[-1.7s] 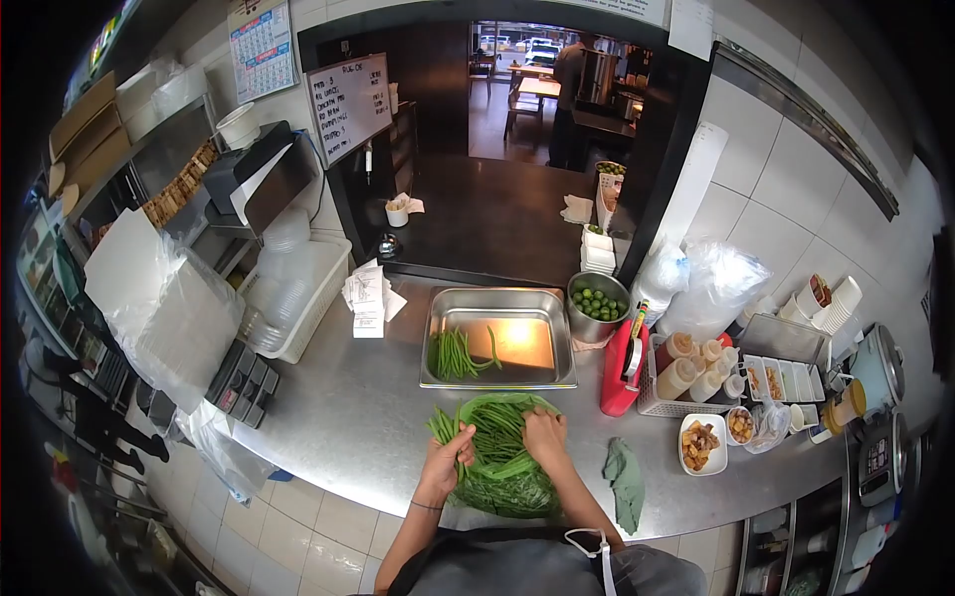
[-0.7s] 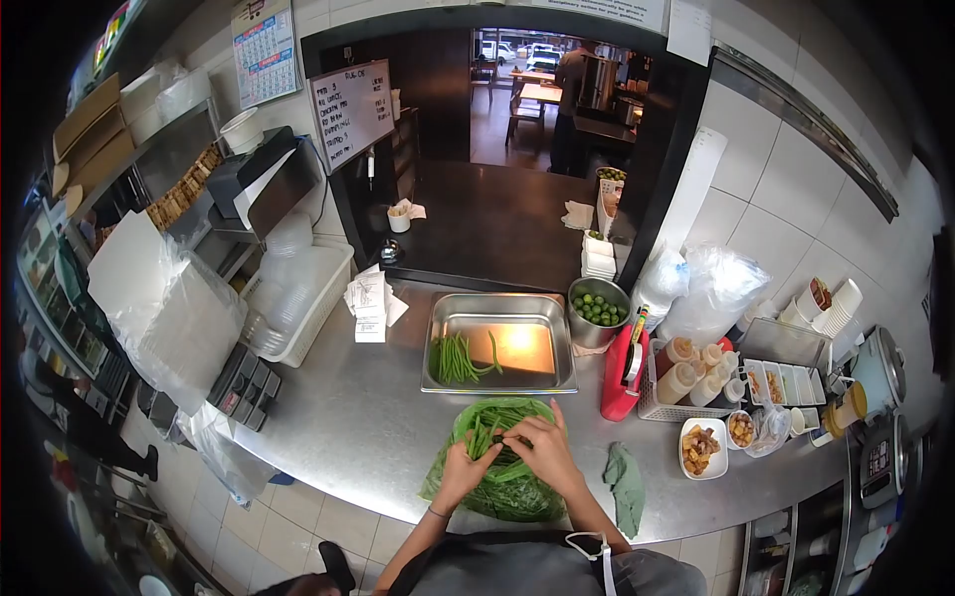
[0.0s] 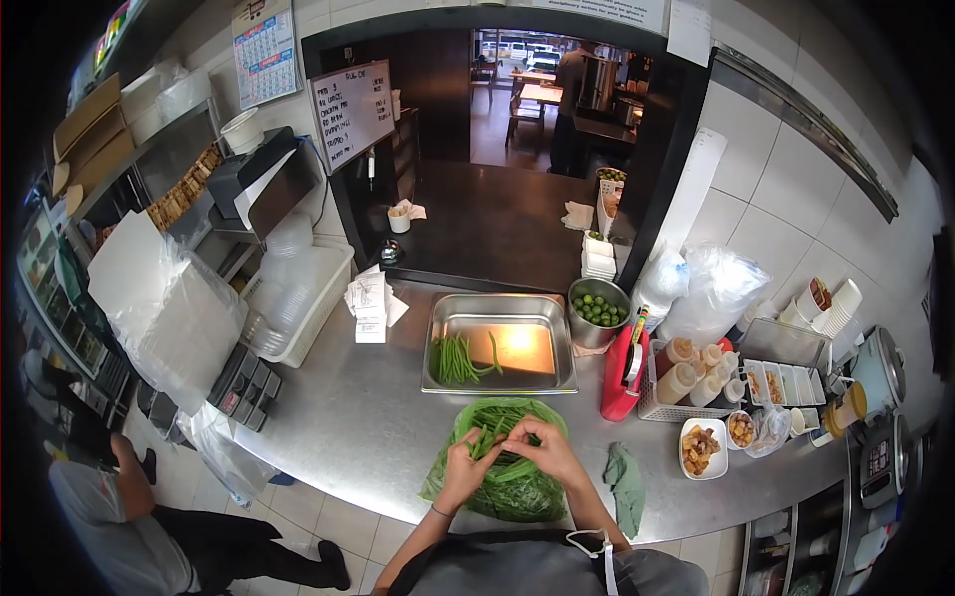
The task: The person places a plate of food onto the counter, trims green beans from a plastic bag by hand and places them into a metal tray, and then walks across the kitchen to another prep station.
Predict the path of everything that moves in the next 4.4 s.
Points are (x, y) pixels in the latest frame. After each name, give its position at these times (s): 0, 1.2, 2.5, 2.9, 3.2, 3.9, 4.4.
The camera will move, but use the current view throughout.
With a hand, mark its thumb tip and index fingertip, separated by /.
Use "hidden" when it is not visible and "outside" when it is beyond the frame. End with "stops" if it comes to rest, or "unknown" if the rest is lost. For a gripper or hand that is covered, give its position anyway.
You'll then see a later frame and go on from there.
bunch of green beans: (480, 443) (460, 440) (445, 444) (448, 438) (455, 437) (481, 441) (480, 443)
left hand: (500, 443)/(498, 431) (482, 431)/(477, 432) (442, 417)/(449, 425) (463, 422)/(460, 425) (481, 434)/(478, 429) (501, 443)/(494, 436) (499, 442)/(491, 433)
right hand: (504, 442)/(510, 440) (507, 432)/(507, 421) (500, 444)/(497, 429) (519, 443)/(520, 437) (523, 428)/(520, 420) (526, 436)/(530, 433) (512, 428)/(512, 436)

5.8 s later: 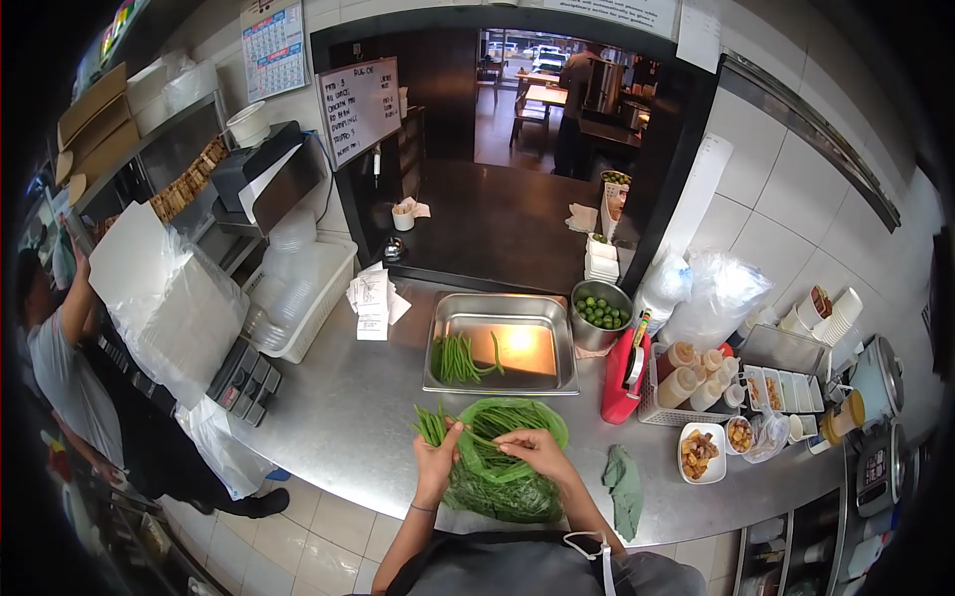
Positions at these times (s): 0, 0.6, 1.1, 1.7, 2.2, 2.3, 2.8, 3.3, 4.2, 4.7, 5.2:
bunch of green beans: (434, 429) (434, 430) (432, 439) (459, 431) (504, 427) (503, 429) (436, 419) (430, 441) (481, 361) stops
left hand: (459, 421)/(455, 421) (457, 421)/(457, 419) (432, 417)/(437, 421) (469, 431)/(465, 430) (508, 441)/(498, 428) (505, 442)/(495, 427) (461, 417)/(463, 413) (467, 425)/(469, 424) (500, 374)/(489, 341) (495, 448)/(498, 434) (485, 431)/(486, 424)
right hand: (501, 444)/(495, 437) (519, 419)/(519, 417) (499, 441)/(498, 429) (508, 434)/(510, 429) (520, 436)/(521, 432) (529, 426)/(528, 423) (496, 439)/(495, 432) (542, 401)/(537, 404) (523, 422)/(524, 420) (522, 442)/(520, 441) (504, 438)/(505, 428)

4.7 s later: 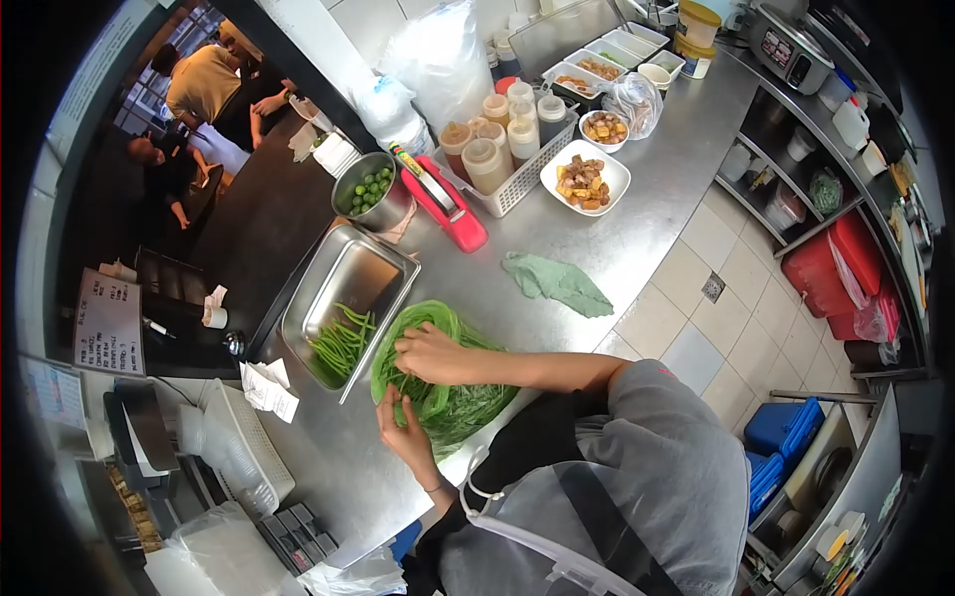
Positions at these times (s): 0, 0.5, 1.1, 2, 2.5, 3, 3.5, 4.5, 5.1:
single pale green pod: hidden (386, 396) (337, 347) (255, 245) (241, 243) (247, 244) (376, 373) hidden hidden
left hand: (403, 394)/(391, 383) (375, 399)/(372, 391) (395, 396)/(392, 393) (394, 402)/(390, 396) (394, 404)/(390, 398) (444, 413)/(426, 402) (425, 414)/(418, 409) (406, 410)/(398, 404) (409, 429)/(406, 425)
right hand: (415, 364)/(413, 365) (391, 386)/(381, 379) (382, 388)/(375, 384) (275, 245)/(279, 233) (263, 243)/(268, 231) (270, 246)/(274, 235) (370, 360)/(362, 359) (253, 347)/(239, 275) (343, 421)/(341, 424)

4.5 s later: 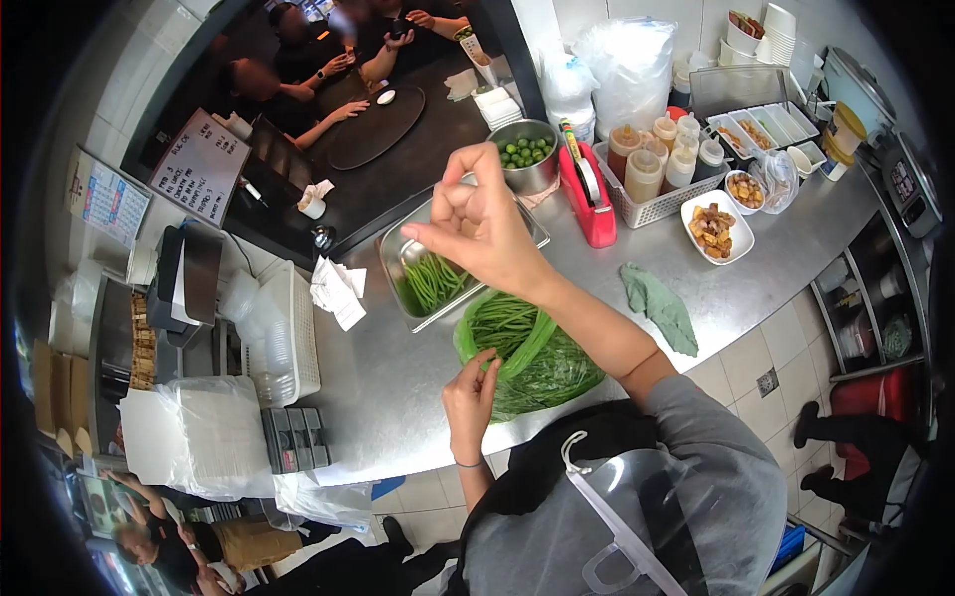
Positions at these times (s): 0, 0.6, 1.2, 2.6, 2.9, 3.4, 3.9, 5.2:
left hand: (495, 361)/(490, 352) (488, 380)/(487, 374) (485, 481)/(479, 479) outside outside outside outside outside
right hand: (413, 228)/(435, 155) (451, 342)/(444, 345) (351, 410)/(309, 289) (385, 575)/(380, 576) (350, 558)/(343, 552) outside outside unknown

